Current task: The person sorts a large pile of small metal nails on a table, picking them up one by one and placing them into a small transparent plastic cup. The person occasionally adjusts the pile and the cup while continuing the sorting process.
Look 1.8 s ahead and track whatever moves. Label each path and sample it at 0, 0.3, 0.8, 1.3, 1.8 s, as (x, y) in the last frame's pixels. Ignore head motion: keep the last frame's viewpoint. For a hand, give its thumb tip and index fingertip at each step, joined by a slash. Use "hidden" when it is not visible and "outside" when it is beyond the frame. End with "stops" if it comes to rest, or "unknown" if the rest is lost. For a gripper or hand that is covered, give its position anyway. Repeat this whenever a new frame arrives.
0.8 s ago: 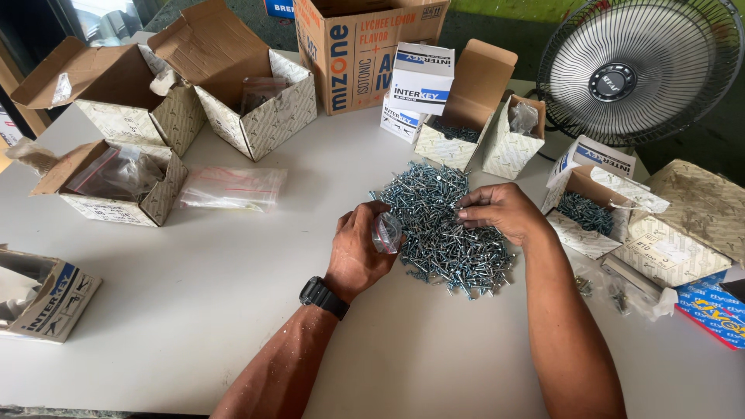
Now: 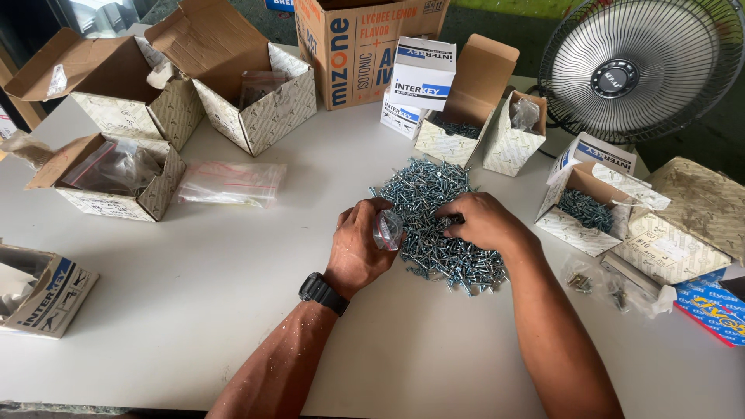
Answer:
small bunch of metal screws: hidden hidden hidden (472, 205) (480, 187)
left hand: (405, 238)/(388, 209) (405, 238)/(388, 208) (418, 246)/(395, 205) stops
right hand: (442, 231)/(433, 214) (452, 225)/(446, 220) (467, 218)/(467, 207) (469, 211)/(469, 200) (484, 190)/(478, 181)

